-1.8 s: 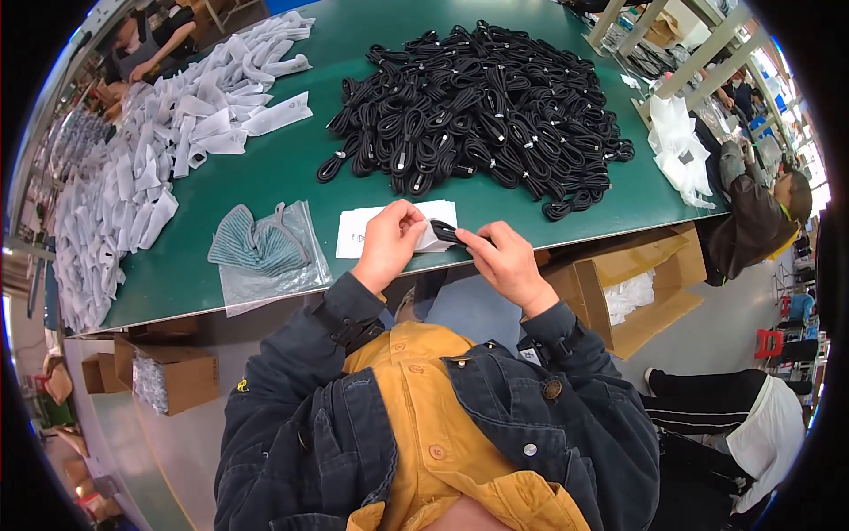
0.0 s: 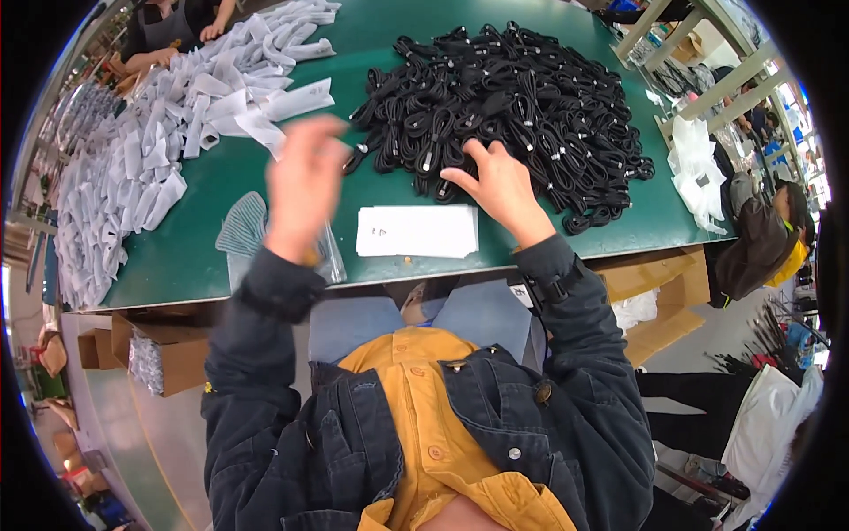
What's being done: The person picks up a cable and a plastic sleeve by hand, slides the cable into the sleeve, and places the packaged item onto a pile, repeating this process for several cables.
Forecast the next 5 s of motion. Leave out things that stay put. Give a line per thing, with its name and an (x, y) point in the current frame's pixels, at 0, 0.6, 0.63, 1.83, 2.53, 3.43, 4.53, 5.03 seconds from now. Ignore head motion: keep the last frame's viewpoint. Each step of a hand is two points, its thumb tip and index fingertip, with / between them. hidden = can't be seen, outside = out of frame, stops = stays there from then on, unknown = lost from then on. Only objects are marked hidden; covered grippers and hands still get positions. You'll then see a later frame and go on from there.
coiled black cable: hidden (511, 181) (515, 181) (472, 251) (455, 203) hidden hidden hidden
translucent white plastic sleeve: (415, 231) (396, 232) (396, 231) (402, 235) (432, 210) (287, 122) stops
coiled black cable: hidden hidden hidden hidden hidden (507, 189) (478, 262) (477, 254)
translucent white plastic sleeve: hidden hidden hidden hidden hidden (397, 230) (392, 232) (380, 242)
left hand: (332, 155)/(332, 136) (440, 238)/(437, 231) (438, 238)/(436, 231) (433, 231)/(434, 226) (423, 195)/(420, 197) (443, 243)/(446, 234) (438, 240)/(437, 236) (420, 240)/(421, 236)
right hand: (457, 166)/(471, 152) (501, 178)/(522, 170) (507, 175)/(527, 168) (472, 262)/(464, 239) (454, 221)/(466, 189) (509, 204)/(517, 189) (491, 265)/(484, 258) (494, 258)/(485, 252)

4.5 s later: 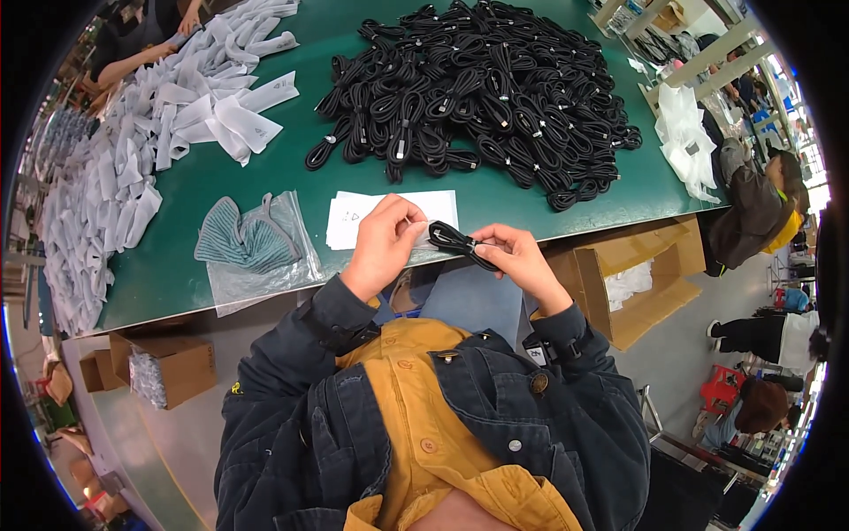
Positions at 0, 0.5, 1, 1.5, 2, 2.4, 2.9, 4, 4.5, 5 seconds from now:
coiled black cable: (463, 246) (462, 238) (443, 243) (430, 217) hidden hidden hidden hidden hidden hidden
translucent white plastic sleeve: (371, 222) (361, 232) (368, 215) (402, 221) (266, 143) stops
coiled black cable: hidden hidden hidden hidden hidden (468, 134) (476, 217) (445, 217) (371, 157) (395, 190)
translucent white plastic sleeve: hidden hidden hidden hidden (396, 220) (375, 220) (371, 217) (409, 220) (357, 159) (410, 203)
left hand: (420, 226)/(419, 223) (402, 228)/(402, 224) (411, 237)/(408, 232) (400, 212)/(394, 208) (365, 175)/(365, 161) (429, 226)/(425, 222) (421, 227)/(419, 225) (401, 211)/(396, 204) (347, 143)/(352, 143) (385, 157)/(395, 164)
right hand: (477, 249)/(470, 242) (479, 241)/(470, 235) (464, 245)/(453, 231) (423, 226)/(432, 205) (461, 174)/(461, 158) (479, 142)/(485, 133) (491, 229)/(491, 218) (453, 227)/(450, 207) (455, 193)/(451, 171) (417, 197)/(412, 183)

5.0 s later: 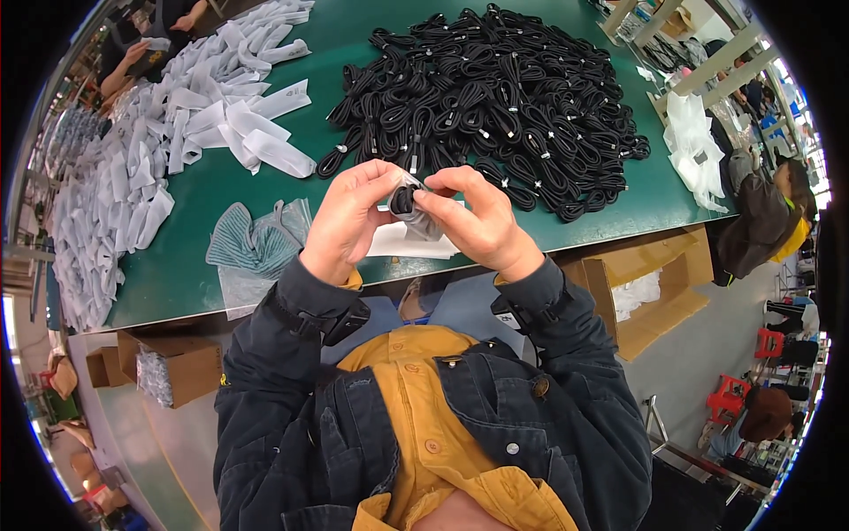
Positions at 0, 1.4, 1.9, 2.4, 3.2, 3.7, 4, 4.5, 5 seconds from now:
translucent white plastic sleeve: (419, 215) (291, 117) stops
coiled black cable: hidden (483, 223) (475, 252) (441, 227) hidden hidden hidden hidden hidden
translucent white plastic sleeve: (395, 240) (386, 230) (399, 225) (431, 231) (301, 132) stops
coiled black cable: hidden hidden hidden hidden (527, 180) (480, 232) (470, 236) (472, 251) (420, 213)
translucent white plastic sleeve: hidden hidden hidden hidden (388, 230) (383, 233) (379, 249) (401, 235) (415, 220)
left hand: (395, 169)/(404, 175) (438, 234)/(434, 231) (437, 242)/(432, 238) (423, 215)/(418, 215) (439, 239)/(437, 232) (428, 230)/(428, 225) (424, 237)/(424, 229) (436, 249)/(437, 247) (391, 191)/(396, 187)
right hand: (426, 209)/(421, 196) (493, 232)/(489, 214) (479, 258)/(474, 239) (457, 243)/(453, 225) (529, 196)/(532, 172) (483, 241)/(483, 220) (478, 248)/(477, 223) (469, 258)/(469, 232) (480, 232)/(484, 213)

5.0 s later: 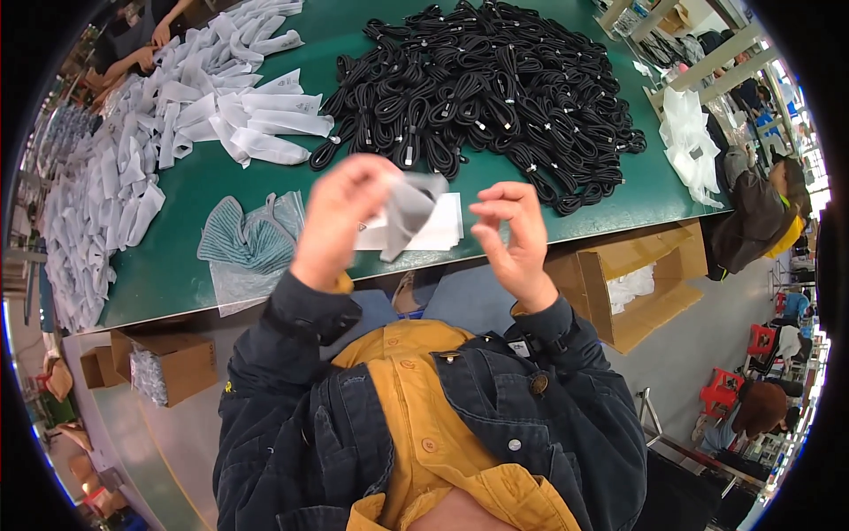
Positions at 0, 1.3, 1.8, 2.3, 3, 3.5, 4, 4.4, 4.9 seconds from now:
translucent white plastic sleeve: (409, 212) (276, 136) (276, 136) hidden hidden hidden hidden hidden hidden
coiled black cable: hidden (467, 244) (443, 235) hidden hidden hidden hidden hidden hidden
translucent white plastic sleeve: hidden (397, 209) (426, 234) (258, 176) stops
coiled black cable: hidden (574, 201) (574, 201) (574, 199) (565, 206) (585, 216) (488, 236) (475, 252) (469, 250)
translucent white plastic sleeve: hidden hidden hidden (406, 222) (384, 223) (384, 221) (380, 223) (384, 208) (391, 226)
left hand: (385, 183)/(390, 179) (434, 231)/(433, 227) (427, 219)/(421, 218) (377, 185)/(376, 166) (439, 231)/(433, 227) (435, 225)/(432, 223) (428, 223)/(425, 221) (434, 236)/(436, 233) (423, 248)/(424, 240)
right hand: (475, 224)/(479, 205) (478, 244)/(475, 230) (456, 247)/(453, 230) (554, 203)/(563, 203) (537, 205)/(564, 201) (577, 223)/(593, 220) (510, 233)/(497, 229) (492, 232)/(478, 246) (481, 229)/(467, 243)

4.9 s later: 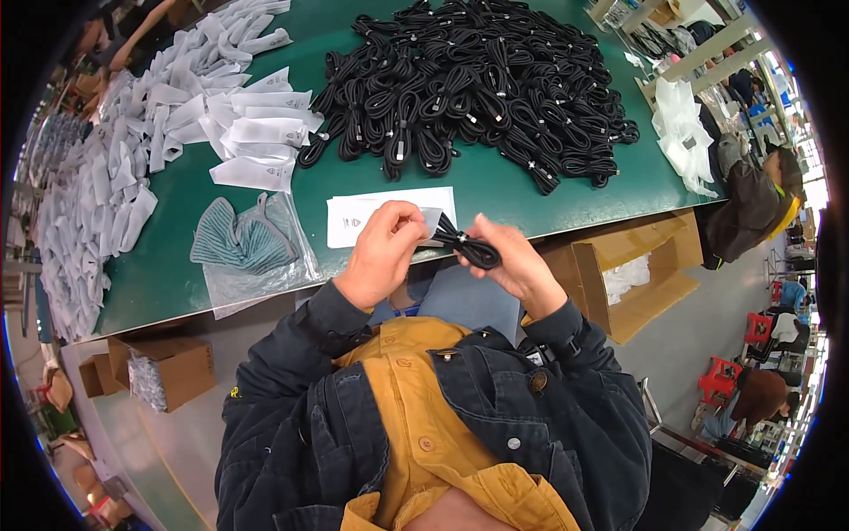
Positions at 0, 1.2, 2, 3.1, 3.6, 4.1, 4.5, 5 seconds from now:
coiled black cable: (464, 244) (413, 214) hidden hidden hidden hidden hidden hidden
translucent white plastic sleeve: (385, 222) (407, 251) (429, 242) (249, 144) stops
coiled black cable: hidden (533, 171) (533, 171) (484, 210) (468, 235) (465, 243) (461, 249) (446, 228)
translucent white plastic sleeve: hidden hidden (353, 221) (374, 220) (369, 222) (379, 212) (374, 223) (406, 228)
left hand: (418, 243)/(418, 235) (402, 189)/(418, 193) (410, 199)/(436, 188) (431, 226)/(427, 221) (425, 223)/(422, 220) (424, 230)/(421, 227) (418, 230)/(415, 225) (413, 210)/(408, 209)
right hand: (476, 223)/(462, 237) (429, 242)/(422, 209) (440, 216)/(440, 208) (493, 214)/(486, 202) (477, 242)/(471, 225) (473, 243)/(465, 236) (468, 242)/(456, 241) (440, 232)/(440, 207)

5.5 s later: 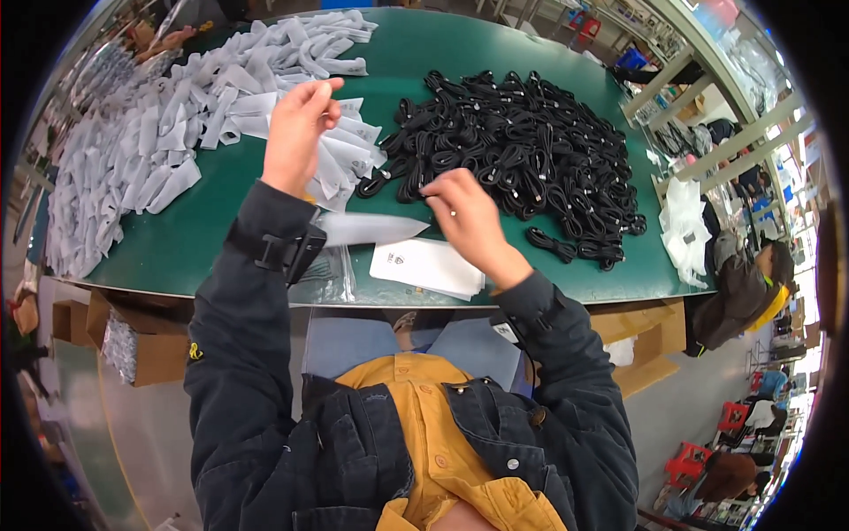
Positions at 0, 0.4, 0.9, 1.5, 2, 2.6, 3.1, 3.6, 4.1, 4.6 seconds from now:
translucent white plastic sleeve: (371, 228) (386, 232) (359, 173) (339, 136) (339, 136) (339, 136) (339, 136) (339, 136) (339, 136) hidden
coiled black cable: hidden hidden hidden (455, 183) (506, 260) (529, 276) (536, 289) (488, 293) (490, 283) hidden
translucent white plastic sleeve: (426, 267) (426, 267) (426, 267) (426, 267) (426, 267) (415, 259) (415, 259) (404, 262) (459, 275) (383, 146)
left hand: (341, 92)/(351, 98) (367, 247)/(375, 222) (339, 179)/(367, 156) (308, 256)/(311, 235) (358, 264)/(355, 251) (459, 278)/(457, 273) (455, 275)/(453, 272) (452, 272)/(450, 267) (464, 271)/(464, 265) (364, 122)/(362, 113)
right hand: (435, 209)/(426, 188) (415, 186)/(401, 166) (448, 178)/(441, 161) (461, 200)/(464, 181) (506, 272)/(512, 246) (521, 269)/(529, 260) (541, 292)/(549, 283) (500, 295)/(502, 290) (489, 290)/(494, 267) (550, 246)/(554, 228)

